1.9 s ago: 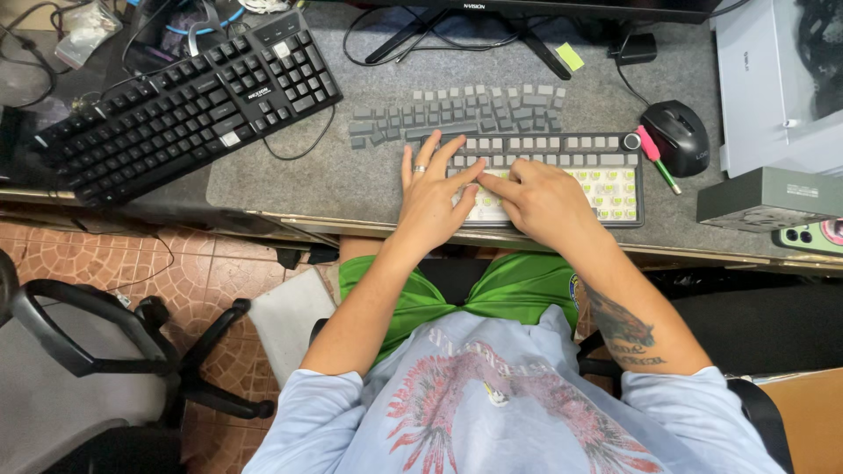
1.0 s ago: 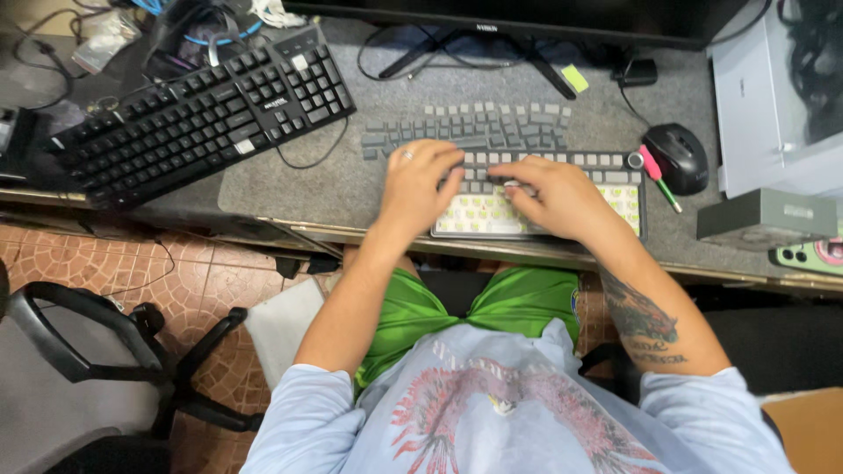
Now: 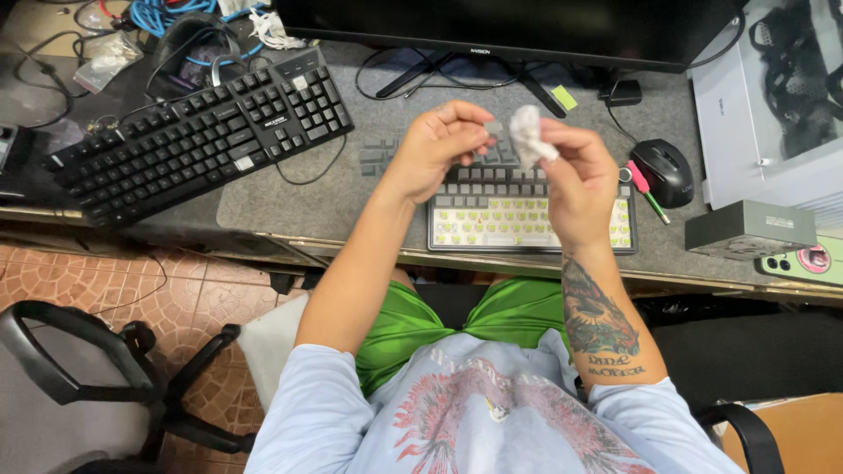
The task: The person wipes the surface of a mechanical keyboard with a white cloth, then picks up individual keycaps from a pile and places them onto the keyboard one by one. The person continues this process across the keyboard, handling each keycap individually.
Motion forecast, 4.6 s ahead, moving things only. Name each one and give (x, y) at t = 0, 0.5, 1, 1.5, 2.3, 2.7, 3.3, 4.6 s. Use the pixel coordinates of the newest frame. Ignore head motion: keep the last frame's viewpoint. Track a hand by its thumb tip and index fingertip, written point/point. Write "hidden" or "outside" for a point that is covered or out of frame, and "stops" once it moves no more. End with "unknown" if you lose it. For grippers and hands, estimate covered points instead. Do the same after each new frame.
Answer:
white cloth: (529, 136) (525, 171) (511, 192) (506, 186) (497, 196) (509, 198) (505, 199) (519, 202)
gray keycap: (490, 140) hidden hidden hidden (494, 172) (501, 188) (493, 190) (503, 190)
left hand: (480, 133)/(487, 121) (512, 169)/(519, 156) (496, 192)/(505, 173) (496, 202)/(502, 177) (484, 195)/(490, 170) (499, 204)/(497, 178) (481, 194)/(487, 181) (490, 196)/(494, 186)
right hand: (547, 157)/(548, 139) (530, 170)/(534, 162) (512, 188)/(521, 181) (508, 189)/(510, 174) (503, 193)/(503, 167) (514, 189)/(512, 179) (511, 191)/(506, 173) (525, 189)/(518, 184)

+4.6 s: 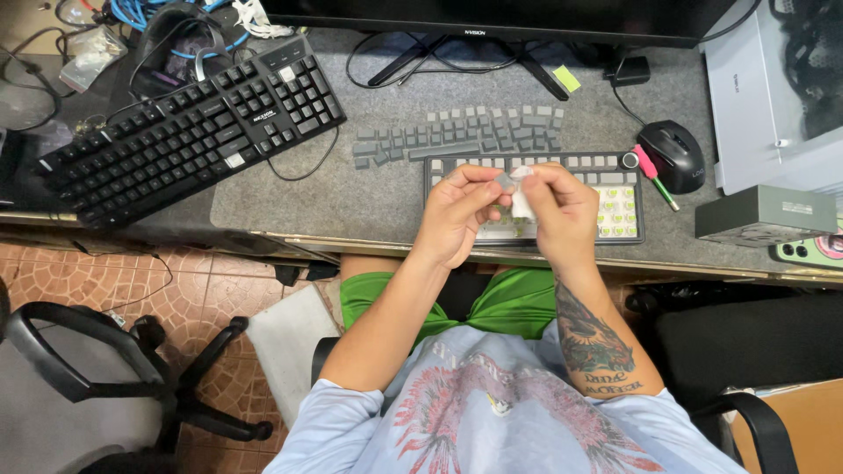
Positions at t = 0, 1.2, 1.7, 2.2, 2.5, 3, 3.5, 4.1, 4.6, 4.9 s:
white cloth: (522, 194) hidden (499, 172) (454, 98) (489, 83) (511, 105) (522, 176) (509, 202) (504, 195) (506, 190)
gray keycap: (504, 180) (489, 187) (483, 191) (483, 191) (483, 191) (483, 191) hidden hidden hidden hidden
gray keycap: hidden hidden hidden hidden (409, 86) (502, 105) hidden hidden (501, 202) (499, 198)
left hand: (491, 187)/(494, 177) (484, 199)/(489, 181) (451, 175)/(451, 153) (417, 105)/(420, 100) (421, 97)/(420, 86) (497, 119)/(506, 95) (509, 188)/(518, 177) (499, 203)/(505, 197) (492, 205)/(495, 193) (496, 208)/(495, 191)
right hand: (527, 179)/(520, 174) (506, 208)/(493, 192) (495, 183)/(490, 166) (454, 99)/(454, 70) (491, 92)/(491, 52) (524, 123)/(526, 98) (523, 198)/(524, 188) (517, 199)/(515, 190) (509, 209)/(510, 196) (510, 208)/(514, 199)

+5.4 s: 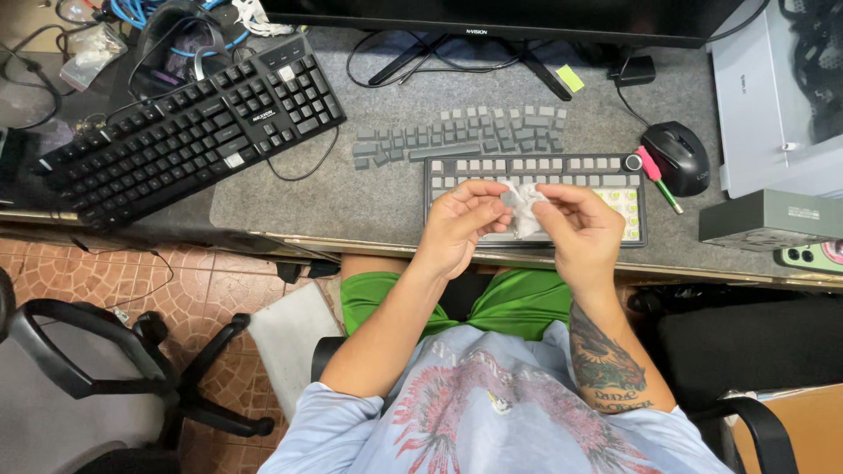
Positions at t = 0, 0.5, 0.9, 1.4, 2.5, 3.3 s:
white cloth: (526, 208) (526, 211) hidden hidden (463, 88) (499, 84)
left hand: (495, 206)/(501, 191) (501, 204)/(503, 182) (504, 203)/(508, 188) (499, 207)/(505, 182) (440, 98)/(447, 89) (487, 83)/(493, 65)
right hand: (539, 206)/(543, 189) (545, 212)/(548, 201) (547, 223)/(527, 200) (529, 212)/(506, 193) (476, 81)/(479, 73) (511, 102)/(505, 82)

